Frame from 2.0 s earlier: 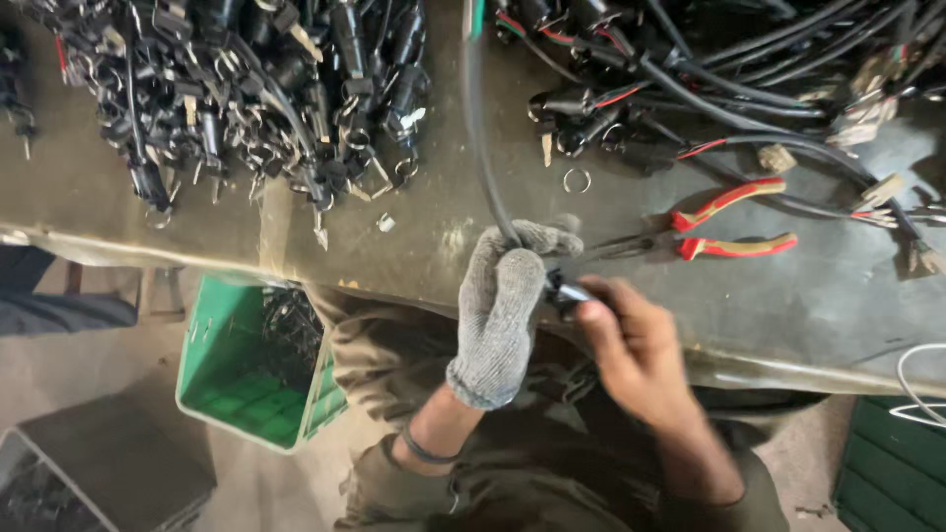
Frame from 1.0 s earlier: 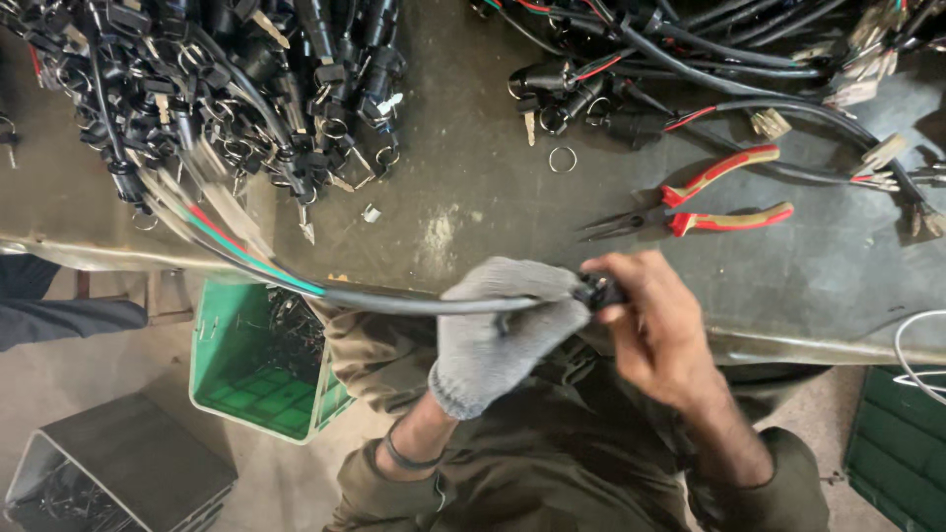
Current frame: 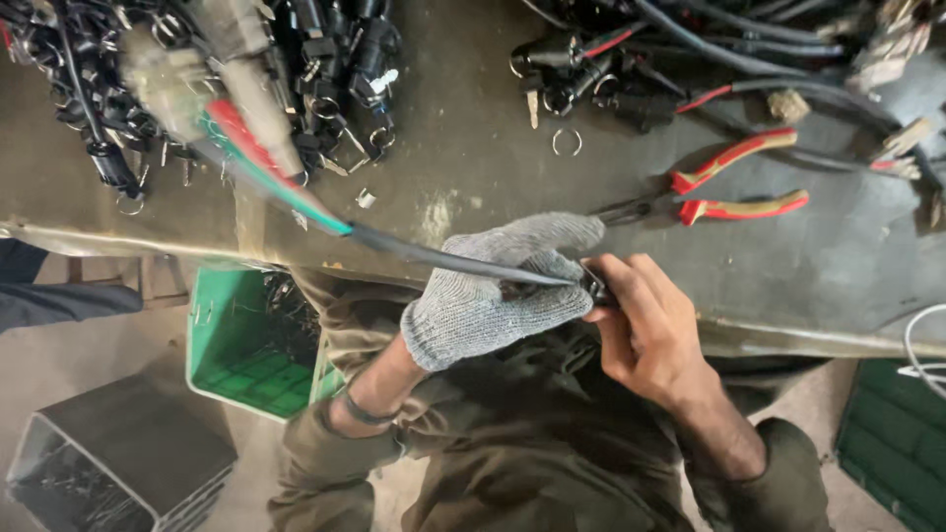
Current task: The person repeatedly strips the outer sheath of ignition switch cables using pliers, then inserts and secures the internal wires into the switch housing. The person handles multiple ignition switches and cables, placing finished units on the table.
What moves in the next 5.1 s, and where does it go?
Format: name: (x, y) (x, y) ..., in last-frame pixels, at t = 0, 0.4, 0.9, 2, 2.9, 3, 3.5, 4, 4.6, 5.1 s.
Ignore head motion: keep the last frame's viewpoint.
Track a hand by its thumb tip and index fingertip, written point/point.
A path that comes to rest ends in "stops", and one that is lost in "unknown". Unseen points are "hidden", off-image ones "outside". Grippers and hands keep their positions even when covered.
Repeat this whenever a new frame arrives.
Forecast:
red and yellow long-nose pliers: (695, 197) (695, 197) (695, 197) (695, 197) (654, 296) (655, 299) (645, 294) (661, 302) (661, 309) (669, 216)
black ignition switch with cable: (503, 273) (563, 237) (601, 236) (561, 202) (679, 291) (679, 297) (653, 272) (660, 262) (689, 319) (462, 222)
left hand: (582, 308)/(576, 258) (587, 286)/(555, 200) (605, 319)/(623, 263) (543, 265)/(567, 222) (623, 372)/(622, 260) (630, 385)/(627, 262) (625, 347)/(586, 232) (596, 313)/(598, 232) (637, 410)/(635, 285) (494, 237)/(429, 139)
right hand: (594, 297)/(596, 256) (602, 290)/(599, 256) (612, 301)/(586, 300) (649, 264)/(697, 163) (620, 283)/(646, 272) (615, 293)/(654, 275) (620, 308)/(621, 274) (641, 295)/(663, 276) (590, 304)/(629, 278) (621, 252)/(676, 177)

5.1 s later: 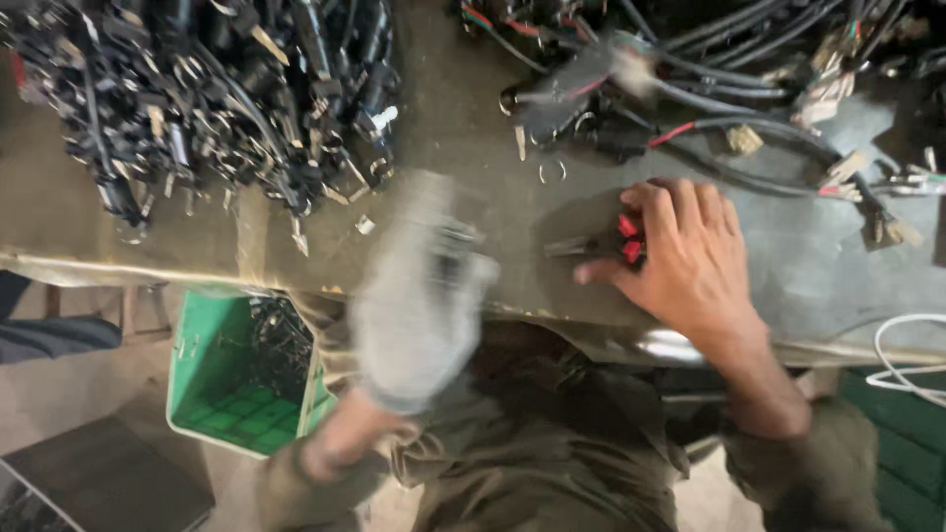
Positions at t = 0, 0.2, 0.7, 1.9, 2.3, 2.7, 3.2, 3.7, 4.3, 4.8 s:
red and yellow long-nose pliers: (627, 239) (647, 223) stops
black ignition switch with cable: hidden hidden (599, 191) (591, 286) (589, 290) (586, 288) (601, 285) (482, 372) (528, 282) (507, 318)
left hand: (487, 257)/(436, 180) (231, 60)/outside (575, 233)/(572, 145) (583, 316)/(581, 252) (582, 332)/(579, 256) (572, 321)/(567, 256) (569, 292)/(571, 245) (502, 300)/(523, 321) (553, 307)/(551, 275) (560, 329)/(543, 296)
right hand: (595, 273)/(635, 209) (622, 155)/(659, 103) (649, 196)/(642, 175) (599, 290)/(612, 280) (596, 307)/(611, 300) (609, 295)/(612, 279) (609, 305)/(633, 255) (734, 195)/(784, 149) (591, 305)/(608, 259) (601, 307)/(589, 272)

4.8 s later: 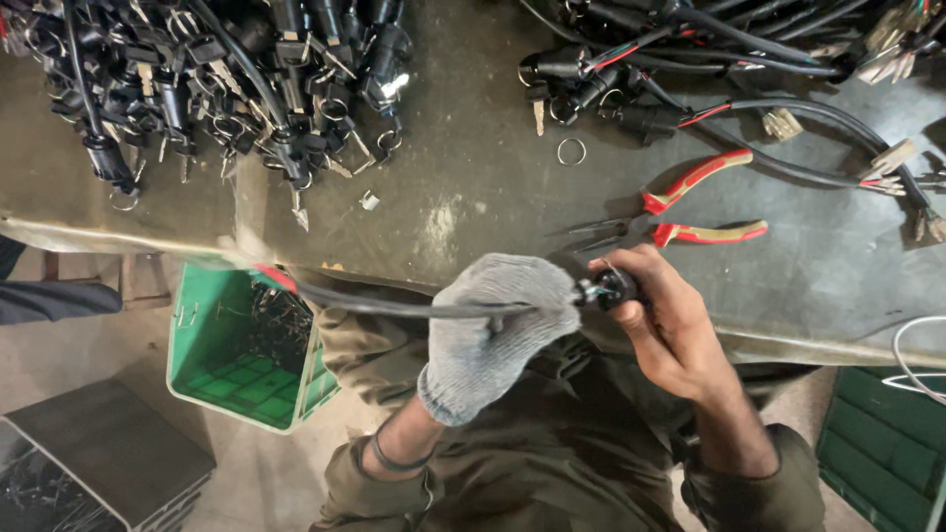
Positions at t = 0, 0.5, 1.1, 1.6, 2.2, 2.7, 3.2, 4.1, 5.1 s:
red and yellow long-nose pliers: (670, 217) (670, 217) (670, 217) (670, 217) (670, 217) (670, 217) (670, 217) (656, 283) (638, 300)
black ignition switch with cable: (517, 309) (519, 304) (542, 266) (544, 262) (597, 238) (558, 231) (571, 227) (658, 291) (636, 271)
left hand: (572, 323)/(557, 289) (577, 320)/(569, 275) (602, 309)/(590, 258) (602, 329)/(612, 279) (597, 294)/(617, 263) (555, 277)/(571, 229) (587, 294)/(581, 225) (594, 320)/(612, 250) (581, 324)/(586, 248)
right hand: (613, 301)/(602, 265) (608, 304)/(608, 266) (609, 297)/(600, 272) (599, 302)/(581, 300) (628, 288)/(624, 261) (599, 286)/(621, 257) (608, 286)/(619, 256) (618, 296)/(625, 262) (612, 288)/(643, 278)

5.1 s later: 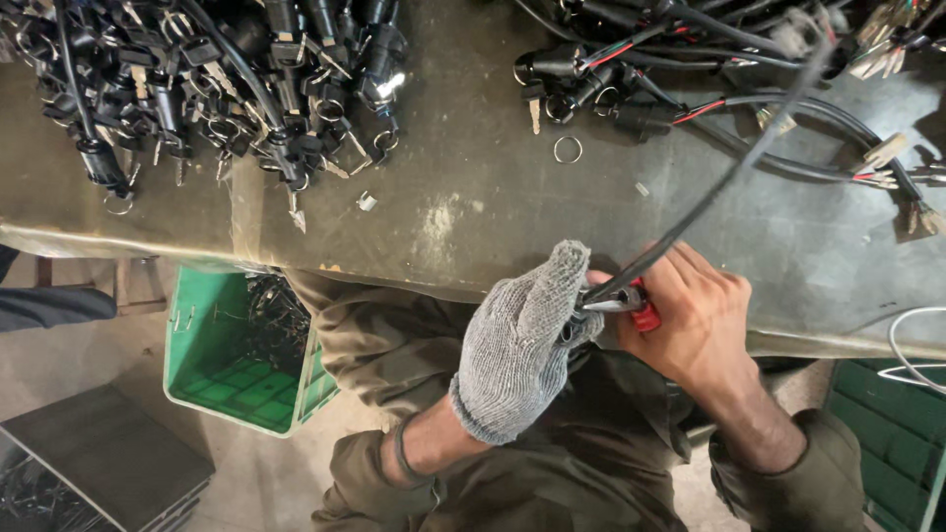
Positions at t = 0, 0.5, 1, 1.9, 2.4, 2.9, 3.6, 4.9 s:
red and yellow long-nose pliers: (636, 300) (641, 304) (648, 333) (658, 218) stops
black ignition switch with cable: (633, 272) (653, 290) (650, 322) hidden hidden hidden hidden hidden
black ignition switch with cable: hidden hidden hidden (671, 14) (611, 144) (601, 269) (616, 268) (540, 273)
left hand: (579, 324)/(583, 250) (604, 343)/(593, 247) (604, 402)/(631, 302) (519, 155)/(502, 50) (602, 183)/(585, 110) (552, 258)/(574, 234) (570, 281)/(600, 290) (579, 322)/(552, 248)
right hand: (610, 289)/(640, 279) (610, 288)/(642, 281) (579, 313)/(619, 296) (678, 59)/(692, 10) (807, 146)/(815, 106) (648, 290)/(612, 263) (573, 374)/(611, 231) (587, 282)/(599, 212)

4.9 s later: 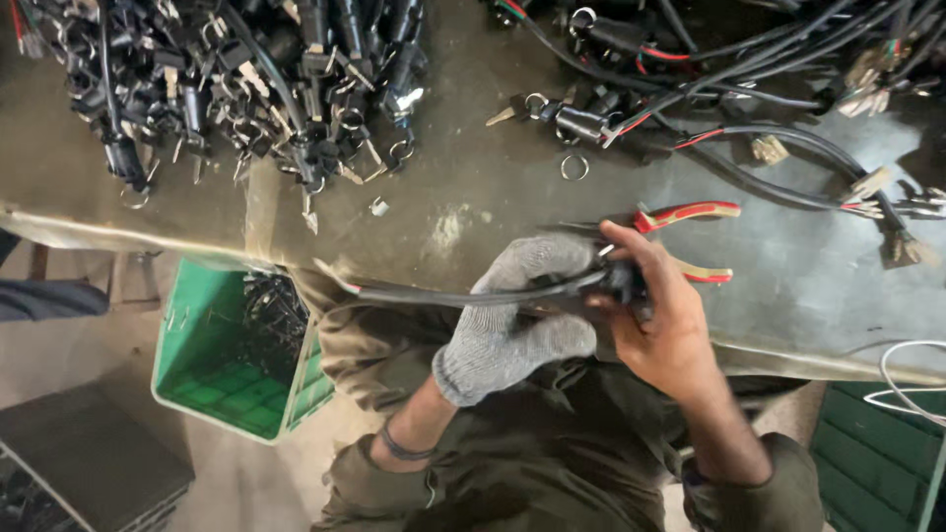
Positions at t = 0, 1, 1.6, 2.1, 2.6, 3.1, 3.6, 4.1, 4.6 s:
red and yellow long-nose pliers: (661, 236) (661, 236) (661, 236) (661, 236) (638, 252) (623, 287) (615, 298) (628, 315) (618, 317)
black ignition switch with cable: (547, 291) (543, 282) (534, 273) (588, 246) (571, 227) (630, 263) (616, 270) (629, 286) (627, 272)
left hand: (582, 339)/(560, 267) (584, 321)/(582, 274) (589, 341)/(606, 287) (593, 315)/(600, 298) (540, 281)/(555, 255) (561, 303)/(579, 251) (590, 338)/(575, 241) (586, 340)/(576, 263) (564, 315)/(574, 267)
right hand: (591, 302)/(604, 236) (604, 312)/(602, 273) (589, 320)/(585, 327) (597, 312)/(584, 281) (617, 271)/(657, 222) (603, 296)/(620, 268) (605, 313)/(604, 275) (613, 324)/(628, 299) (598, 319)/(620, 297)

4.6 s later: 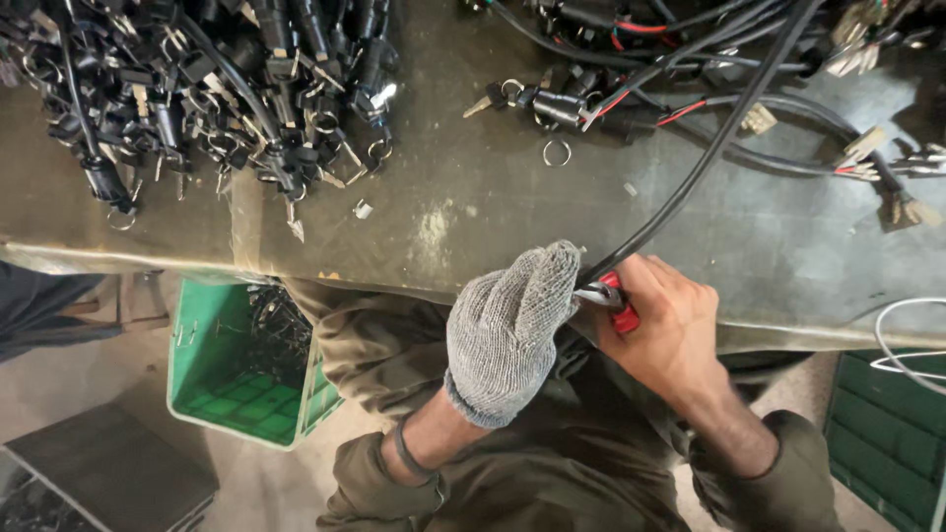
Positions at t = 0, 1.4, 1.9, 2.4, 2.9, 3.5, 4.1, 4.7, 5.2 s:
red and yellow long-nose pliers: (615, 301) (657, 203) stops
black ignition switch with cable: (603, 109) (614, 102) (557, 181) (581, 296) (543, 276) (617, 228) (571, 206) (527, 288) (526, 278)
left hand: (559, 303)/(564, 253) (569, 187)/(565, 82) (512, 244)/(528, 221) (546, 279)/(538, 243) (429, 174)/(480, 158) (593, 234)/(621, 236) (554, 246)/(587, 245) (564, 316)/(556, 276) (597, 316)/(590, 271)
right hand: (596, 304)/(617, 280) (669, 92)/(652, 60) (616, 231)/(668, 193) (595, 298)/(544, 285) (548, 308)/(576, 307) (628, 250)/(596, 233) (698, 172)/(720, 97) (618, 274)/(595, 240) (602, 297)/(595, 262)

